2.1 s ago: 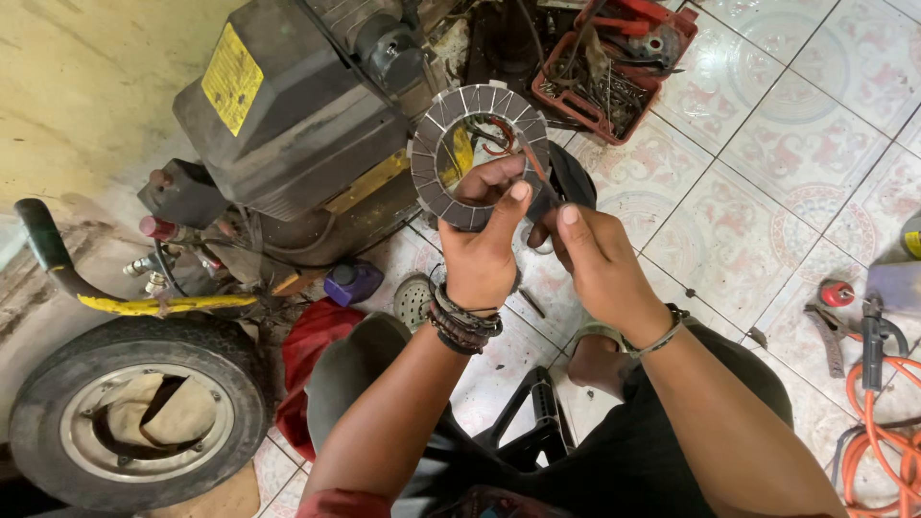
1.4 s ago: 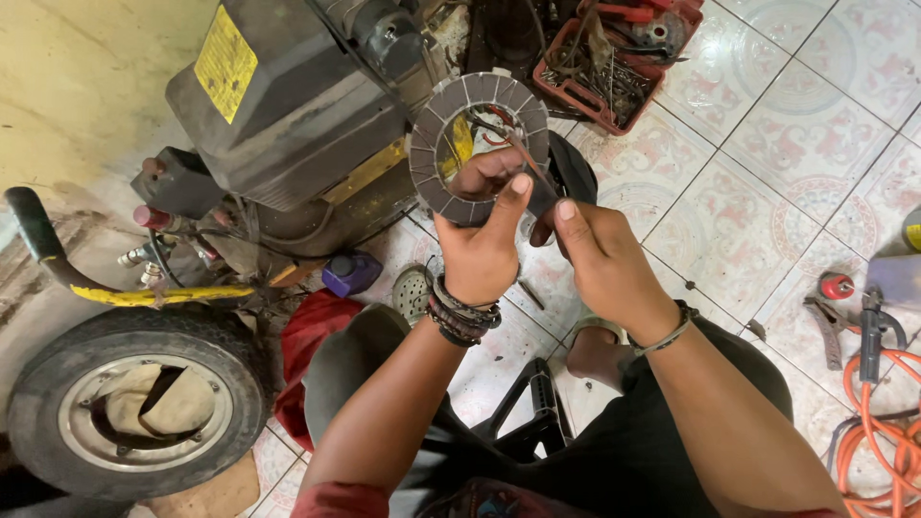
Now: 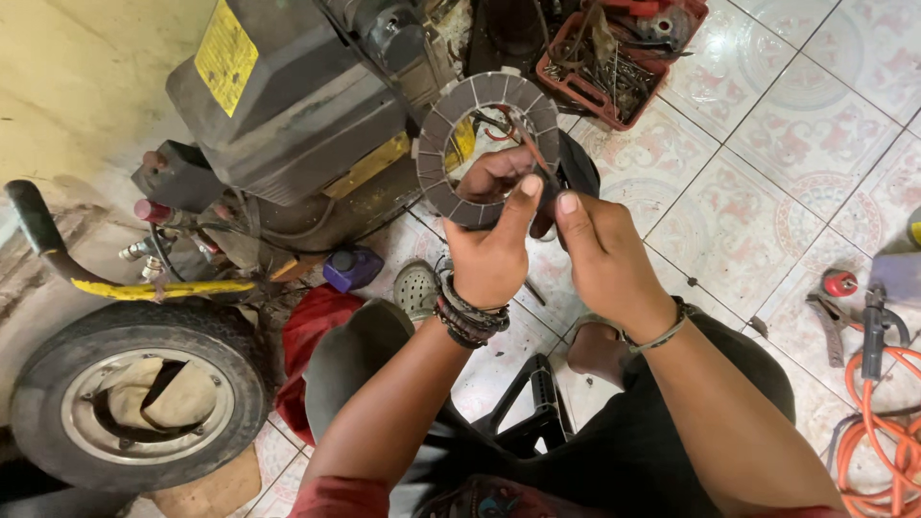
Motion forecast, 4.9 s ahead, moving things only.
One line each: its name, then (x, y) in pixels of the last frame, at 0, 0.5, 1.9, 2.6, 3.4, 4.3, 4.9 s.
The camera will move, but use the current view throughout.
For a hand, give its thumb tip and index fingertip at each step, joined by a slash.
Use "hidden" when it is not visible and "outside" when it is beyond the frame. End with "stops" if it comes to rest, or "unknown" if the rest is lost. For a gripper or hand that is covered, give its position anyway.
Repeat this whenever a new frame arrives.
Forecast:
ring-shaped clutch friction plate: (486, 148) (482, 147) (500, 157) (451, 120) (450, 123) (477, 137) (481, 141)
left hand: (528, 177)/(526, 164) (527, 176)/(530, 159) (547, 187)/(546, 167) (466, 143)/(495, 120) (478, 152)/(490, 126) (507, 161)/(522, 143) (510, 163)/(529, 149)
right hand: (572, 185)/(566, 249) (571, 186)/(565, 247) (569, 188)/(556, 245) (575, 192)/(543, 236) (569, 190)/(548, 247) (566, 178)/(563, 248) (564, 185)/(559, 253)

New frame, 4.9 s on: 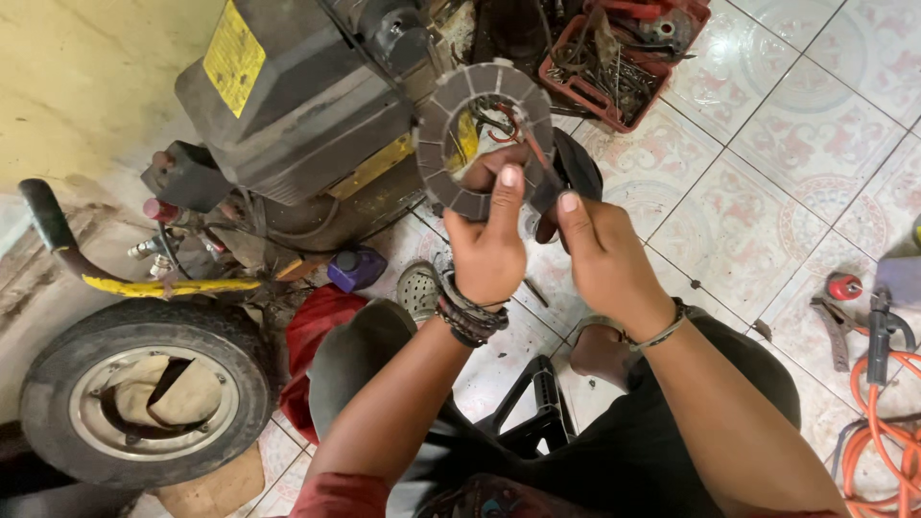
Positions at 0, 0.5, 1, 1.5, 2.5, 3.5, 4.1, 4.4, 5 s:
ring-shaped clutch friction plate: (484, 141) (468, 133) (517, 153) (423, 97) (476, 114) (510, 142) (416, 105) (449, 107) (565, 148)
orange and black hacksaw blade: (553, 174) (546, 173) (563, 162) (565, 167) (542, 186) (560, 159) (536, 183) (587, 159) (680, 160)
left hand: (512, 162)/(531, 149) (496, 157)/(510, 152) (543, 180)/(552, 176) (440, 123)/(461, 119) (487, 141)/(506, 140) (534, 167)/(553, 157) (426, 154)/(443, 141) (451, 135)/(481, 120) (574, 196)/(584, 192)
right hand: (566, 185)/(561, 252) (564, 190)/(561, 247) (579, 174)/(565, 235) (586, 183)/(553, 229) (565, 198)/(568, 247) (577, 174)/(564, 232) (557, 200)/(557, 258) (593, 179)/(555, 198) (632, 160)/(614, 170)

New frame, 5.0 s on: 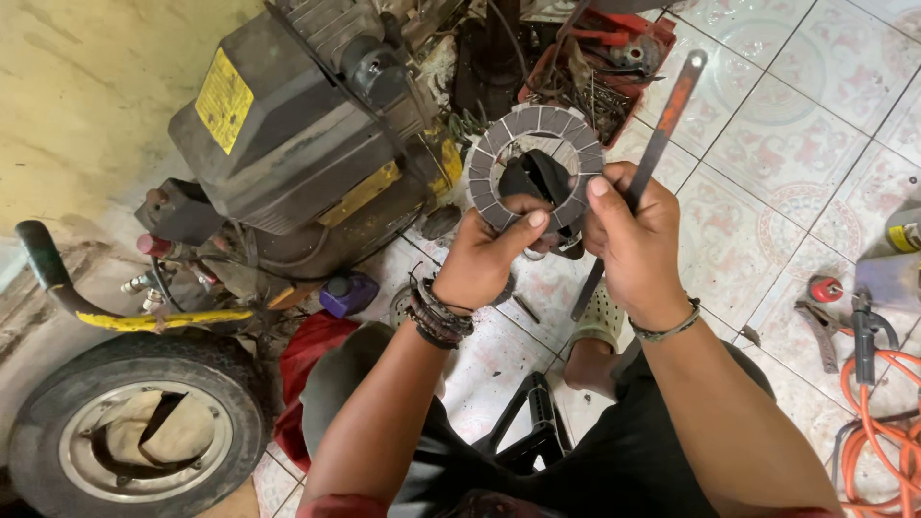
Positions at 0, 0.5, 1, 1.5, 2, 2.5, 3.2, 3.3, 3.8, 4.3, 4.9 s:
ring-shaped clutch friction plate: (535, 171) (502, 161) (510, 172) (483, 165) (464, 157) (488, 169) (458, 143) (461, 146) (431, 137) (452, 144) (464, 147)
orange and black hacksaw blade: (642, 178) (559, 171) (552, 174) (537, 180) (533, 187) (535, 176) (538, 189) (535, 191) (534, 190) (511, 201) (529, 192)
left hand: (547, 216)/(556, 212) (519, 196)/(531, 195) (522, 195)/(542, 206) (511, 196)/(523, 200) (489, 191)/(505, 199) (514, 200)/(524, 208) (470, 191)/(483, 196) (474, 195)/(484, 198) (452, 176)/(464, 181) (470, 181)/(483, 186) (482, 186)/(493, 193)
right hand: (598, 180)/(583, 189) (579, 184)/(565, 243) (571, 187)/(557, 247) (554, 195)/(551, 253) (550, 199)/(548, 256) (551, 185)/(550, 243) (565, 195)/(549, 243) (559, 193)/(544, 245) (559, 194)/(574, 251) (541, 203)/(537, 255) (556, 192)/(549, 249)

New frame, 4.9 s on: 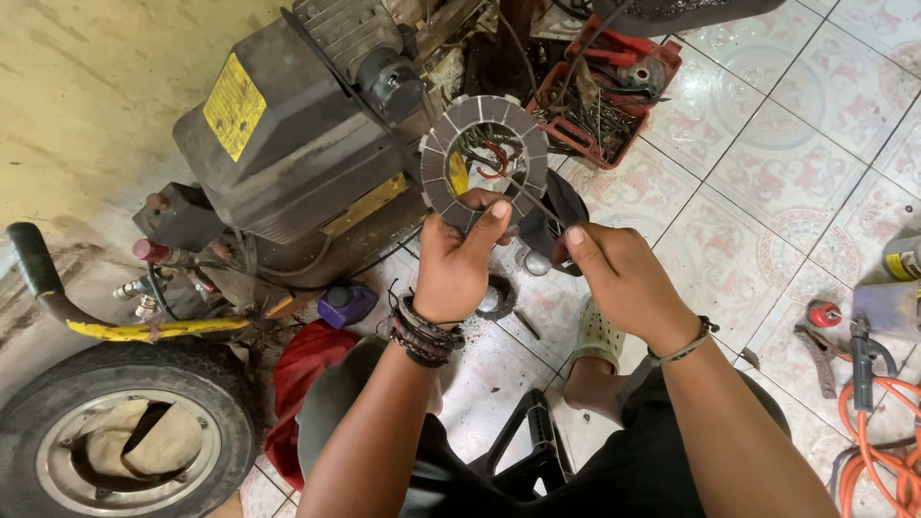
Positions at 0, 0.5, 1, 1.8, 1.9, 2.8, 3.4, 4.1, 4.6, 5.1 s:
ring-shaped clutch friction plate: (484, 164) (472, 159) (490, 164) (469, 165) (493, 176) (435, 153) (494, 166) (485, 166) stops
orange and black hacksaw blade: (548, 213) (564, 207) (551, 211) (546, 206) (554, 204) (565, 198) (550, 213) (560, 203) (540, 216) (553, 209)
left hand: (501, 205)/(511, 212) (488, 203)/(497, 209) (505, 206)/(516, 212) (497, 200)/(511, 202) (518, 213)/(531, 216) (462, 194)/(480, 194) (506, 210)/(520, 216) (506, 207)/(517, 207) stops
right hand: (577, 215)/(566, 271) (588, 213)/(560, 258) (581, 222)/(555, 264) (572, 222)/(562, 279) (572, 220)/(566, 280) (590, 215)/(562, 259) (574, 226)/(557, 253) (585, 217)/(558, 251) (567, 227)/(553, 267) (571, 218)/(542, 263)

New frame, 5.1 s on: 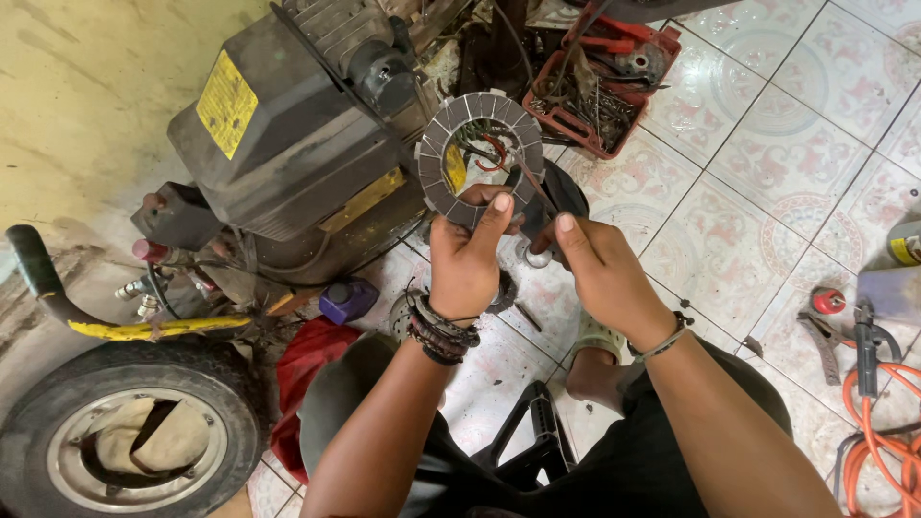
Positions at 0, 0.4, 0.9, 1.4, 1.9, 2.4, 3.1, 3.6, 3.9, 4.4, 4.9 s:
ring-shaped clutch friction plate: (479, 161) (510, 176) (438, 148) (433, 146) (463, 155) (419, 147) (470, 156) (484, 156) (498, 161) (494, 159) (552, 179)
orange and black hacksaw blade: (548, 200) (558, 193) (562, 184) (539, 204) (543, 200) (535, 204) (566, 186) (564, 203) (555, 202) (613, 171) (667, 188)
left hand: (503, 194)/(518, 200) (531, 209)/(539, 219) (468, 188)/(482, 189) (464, 184)/(479, 182) (491, 196)/(503, 204) (449, 182)/(464, 181) (492, 198)/(503, 200) (497, 202)/(509, 212) (506, 206)/(519, 218) (503, 205)/(516, 207) (558, 234)/(568, 215)
right hand: (566, 208)/(538, 255) (578, 208)/(559, 258) (585, 202)/(549, 235) (563, 221)/(538, 256) (569, 215)/(542, 253) (560, 215)/(549, 260) (591, 204)/(560, 235) (590, 213)/(571, 250) (582, 210)/(563, 251) (632, 190)/(586, 203) (623, 193)/(618, 204)

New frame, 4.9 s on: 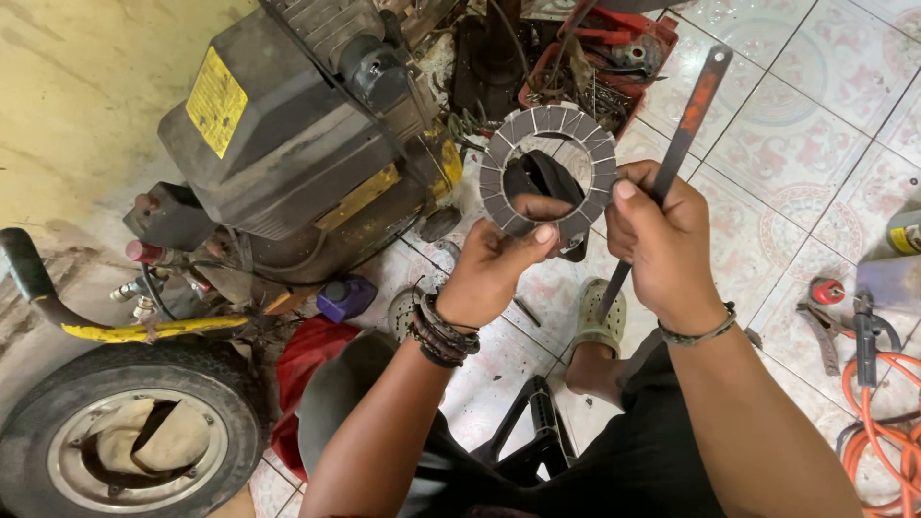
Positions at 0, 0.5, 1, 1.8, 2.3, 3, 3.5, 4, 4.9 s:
ring-shaped clutch friction plate: (547, 173) (543, 182) (488, 159) (486, 161) (467, 155) (471, 156) (466, 158) (477, 159) (485, 165)
orange and black hacksaw blade: (663, 180) (659, 178) (561, 188) (546, 195) stops
left hand: (553, 229)/(563, 209) (565, 228)/(570, 212) (519, 201)/(526, 183) (521, 201)/(523, 182) (502, 193)/(505, 175) (506, 194)/(510, 179) (502, 194)/(506, 179) (511, 201)/(513, 182) (518, 206)/(520, 188)
right hand: (619, 186)/(614, 197) (620, 182)/(608, 188) (585, 204)/(568, 248) (566, 208)/(555, 259) stops

